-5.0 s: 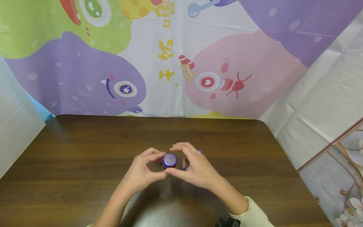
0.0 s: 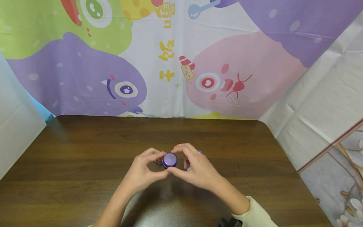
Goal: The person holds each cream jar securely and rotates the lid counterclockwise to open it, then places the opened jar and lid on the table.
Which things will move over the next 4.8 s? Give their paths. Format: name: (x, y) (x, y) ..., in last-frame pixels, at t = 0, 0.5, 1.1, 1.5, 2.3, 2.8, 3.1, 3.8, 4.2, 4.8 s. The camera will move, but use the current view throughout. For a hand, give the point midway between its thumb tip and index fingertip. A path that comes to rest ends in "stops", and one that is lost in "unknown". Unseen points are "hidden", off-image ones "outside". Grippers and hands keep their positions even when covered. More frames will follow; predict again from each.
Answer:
purple jar lid: (170, 160) (171, 160) (172, 160) (171, 160) (171, 161) (173, 165) (173, 167) (175, 168) (174, 173) (171, 179)
small purple cream jar: (170, 164) (170, 165) (171, 165) (170, 165) (170, 165) (171, 168) (168, 170) (162, 171) (157, 173) (159, 179)
left hand: (168, 161) (169, 161) (170, 162) (169, 162) (170, 163) (170, 167) (170, 168) (162, 170) (158, 172) (157, 179)
right hand: (169, 159) (170, 158) (170, 159) (169, 159) (171, 159) (168, 164) (169, 166) (174, 167) (172, 171) (170, 175)

